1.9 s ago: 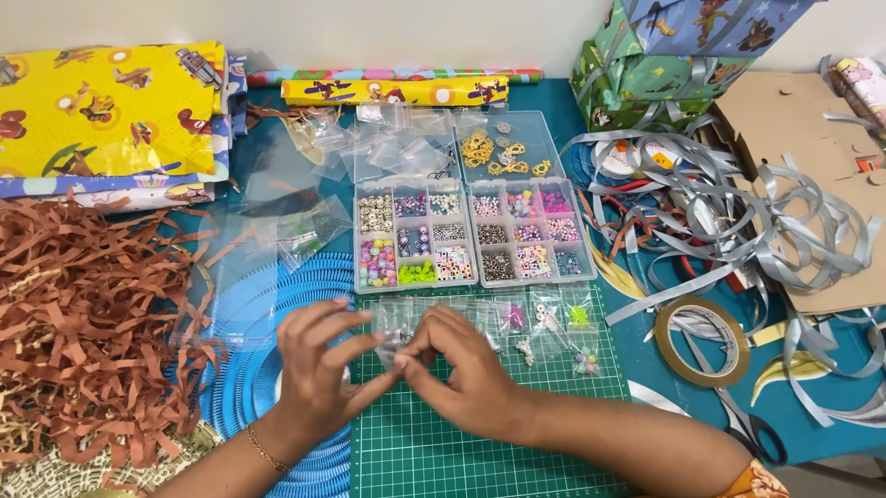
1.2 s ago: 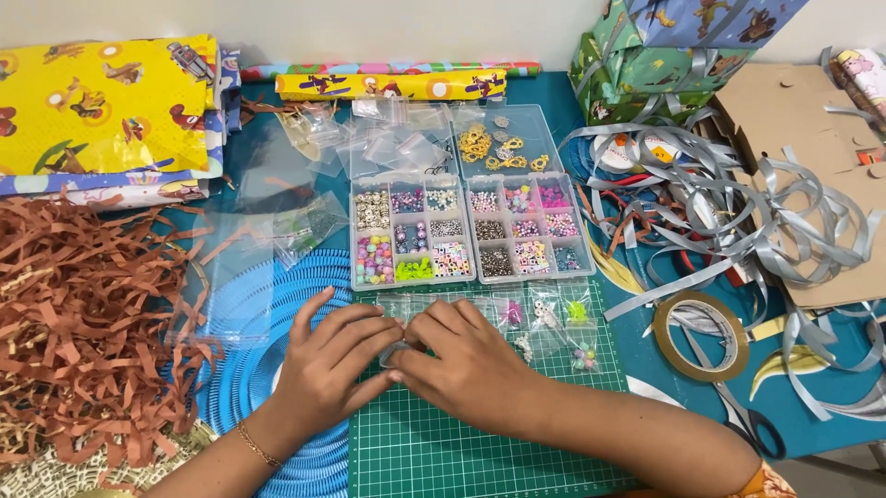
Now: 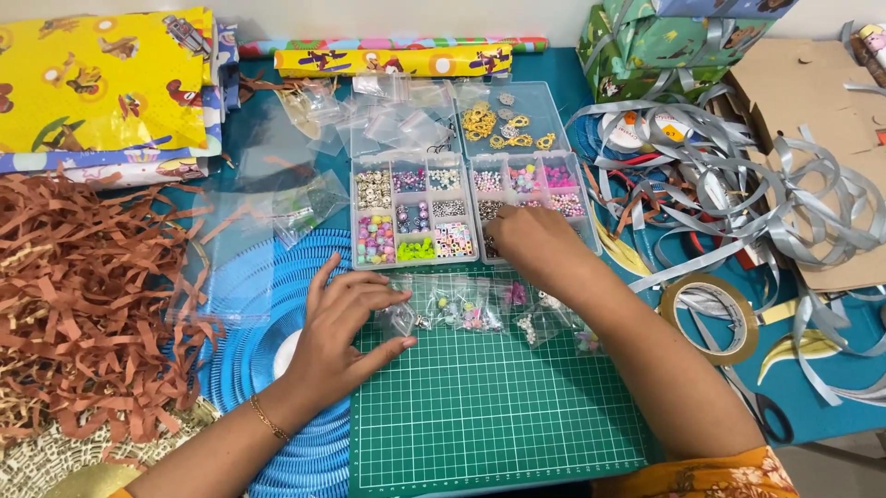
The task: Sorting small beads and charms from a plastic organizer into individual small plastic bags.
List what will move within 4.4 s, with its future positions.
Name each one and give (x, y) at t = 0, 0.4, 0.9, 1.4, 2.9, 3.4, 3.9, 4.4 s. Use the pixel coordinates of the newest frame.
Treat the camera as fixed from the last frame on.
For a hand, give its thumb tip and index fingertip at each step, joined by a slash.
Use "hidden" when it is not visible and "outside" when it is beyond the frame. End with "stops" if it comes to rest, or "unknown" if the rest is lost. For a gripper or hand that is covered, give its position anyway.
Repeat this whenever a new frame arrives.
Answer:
small clear zip bag for metal beads: (397, 320) (399, 320) (394, 324) (394, 325) (328, 289) (372, 305) (405, 353) (474, 327)
left hand: (418, 340)/(408, 299) (416, 341)/(407, 304) (418, 342)/(404, 308) (417, 344)/(405, 307) (353, 297)/(328, 256) (382, 335)/(355, 288) (398, 349)/(392, 347) (393, 351)/(389, 320)
right hand: (502, 244)/(505, 242) (506, 231)/(499, 226) (414, 321)/(403, 318) (417, 321)/(406, 318) (334, 281)/(326, 278) (380, 312)/(374, 311) (411, 352)/(419, 354) (493, 326)/(480, 321)

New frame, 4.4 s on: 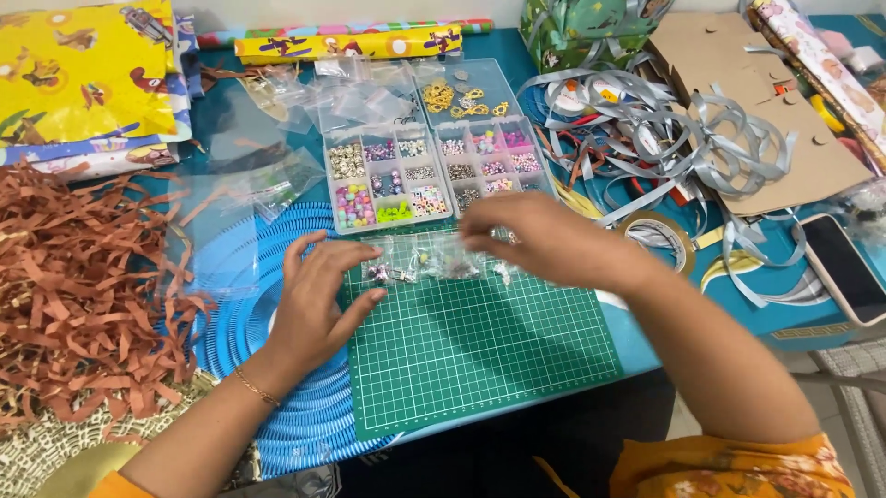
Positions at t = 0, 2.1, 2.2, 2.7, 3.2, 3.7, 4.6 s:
small clear zip bag for metal beads: (458, 259) (533, 281) (533, 281) (533, 281) (532, 274) (527, 269) (516, 260)
left hand: (387, 289)/(381, 260) (422, 309)/(429, 281) (425, 311)/(433, 282) (402, 306)/(415, 278) (395, 306)/(410, 283) (405, 306)/(416, 283) (411, 308)/(425, 286)
right hand: (475, 251)/(463, 251) (691, 277)/(710, 252) (623, 276)/(635, 253) (577, 183)/(572, 172) (531, 289)/(531, 273) (515, 282)/(513, 262) (408, 83)/(418, 78)

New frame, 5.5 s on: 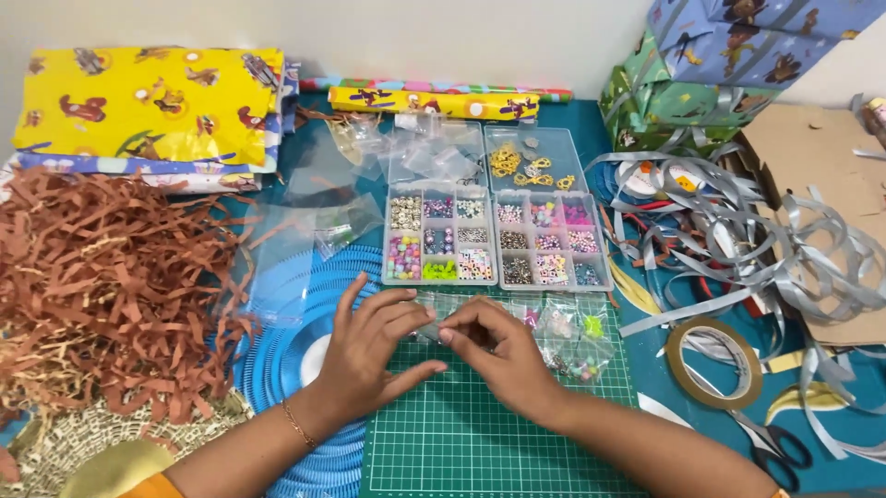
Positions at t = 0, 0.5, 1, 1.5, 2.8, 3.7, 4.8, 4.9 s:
small clear zip bag for metal beads: (431, 331) (415, 327) (422, 354) (432, 341) (397, 308) (406, 319) (398, 319) (399, 319)
left hand: (447, 368)/(430, 319) (429, 349)/(423, 303) (432, 375)/(436, 335) (433, 369)/(437, 328) (405, 326)/(403, 288) (410, 333)/(406, 301) stops
right hand: (444, 338)/(440, 333) (443, 349)/(438, 344) (433, 370)/(414, 352) (431, 358)/(429, 347) (529, 237)/(524, 236) (403, 307)/(413, 299) (399, 316)/(412, 305) (401, 316)/(411, 305)

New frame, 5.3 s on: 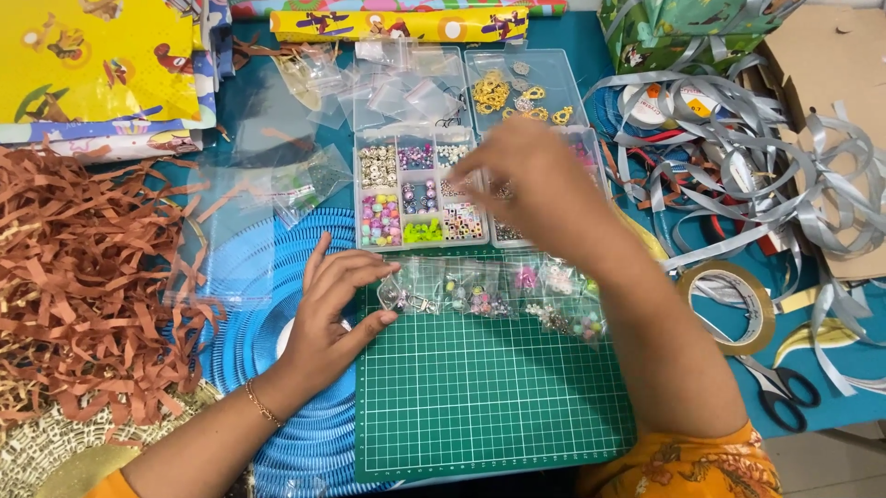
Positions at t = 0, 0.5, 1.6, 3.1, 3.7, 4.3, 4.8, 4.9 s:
small clear zip bag for metal beads: (392, 292) (396, 295) (395, 293) (400, 317) (401, 314) (400, 315) (389, 299) (389, 295)
left hand: (401, 314)/(398, 270) (409, 318)/(402, 274) (408, 316)/(400, 274) (405, 334)/(414, 305) (402, 328)/(414, 303) (401, 330)/(418, 305) (391, 340)/(394, 281) (404, 320)/(398, 291)
right hand: (464, 193)/(462, 192) (500, 188)/(519, 185) (433, 265)/(434, 265) (408, 320)/(412, 309) (410, 315)/(409, 308) (403, 314)/(407, 300) (396, 296)/(400, 281) (396, 293)/(401, 281)

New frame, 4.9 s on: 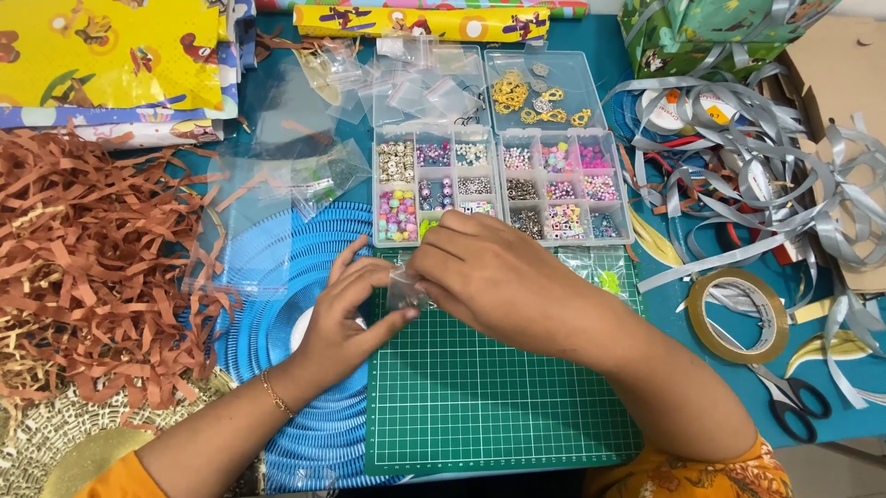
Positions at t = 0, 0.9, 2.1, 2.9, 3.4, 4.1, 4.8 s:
small clear zip bag for metal beads: (404, 290) (408, 294) (542, 332) stops
small empty clear zip bag: hidden hidden hidden (448, 85) (405, 280) (409, 294) (411, 296)
left hand: (419, 316)/(415, 287) (403, 291)/(400, 292) (411, 310)/(416, 291) (404, 319)/(424, 302) (411, 314)/(388, 270) (400, 298)/(401, 291) (411, 309)/(407, 291)
right hand: (415, 288)/(420, 276) (413, 294)/(414, 289) (562, 265)/(553, 253) (450, 98)/(457, 68) (414, 290)/(409, 277) (422, 308)/(414, 297) (420, 310)/(431, 308)

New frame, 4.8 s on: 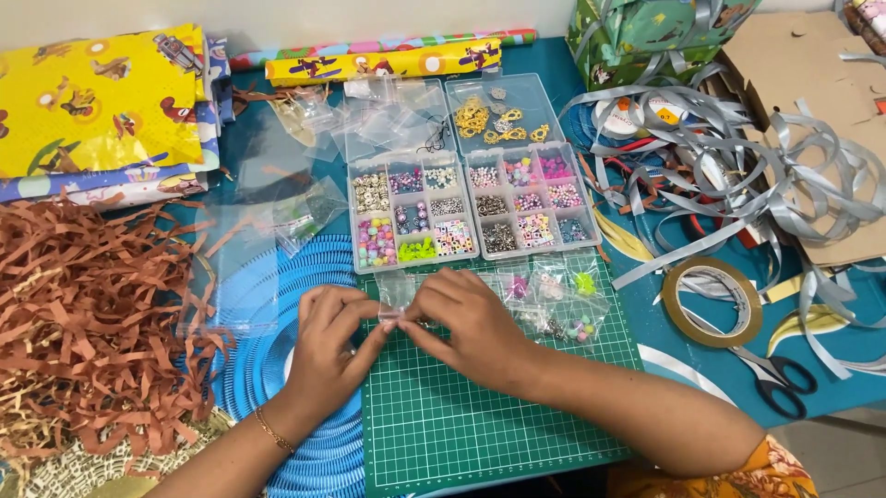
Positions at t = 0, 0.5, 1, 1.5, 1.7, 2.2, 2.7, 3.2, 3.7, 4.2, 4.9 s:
small empty clear zip bag: (390, 315) (395, 338) (395, 322) (393, 324) (397, 318) (392, 329) (396, 323) (390, 312) stops
left hand: (392, 327)/(387, 312) (391, 336)/(375, 340) (401, 330)/(391, 296) (406, 337)/(399, 303) (409, 337)/(398, 302) (404, 339)/(400, 314) (408, 345)/(397, 307) (403, 335)/(388, 296) (402, 332)/(387, 294) (401, 331)/(387, 295) (405, 337)/(395, 300)
right hand: (399, 328)/(410, 325) (405, 314)/(425, 327) (397, 328)/(408, 330) (398, 335)/(397, 325) (399, 329)/(402, 322) (392, 350)/(396, 331) (405, 341)/(402, 315) (532, 242)/(547, 241) (529, 235)/(534, 231) (530, 236)/(534, 229) (532, 231)/(530, 221)

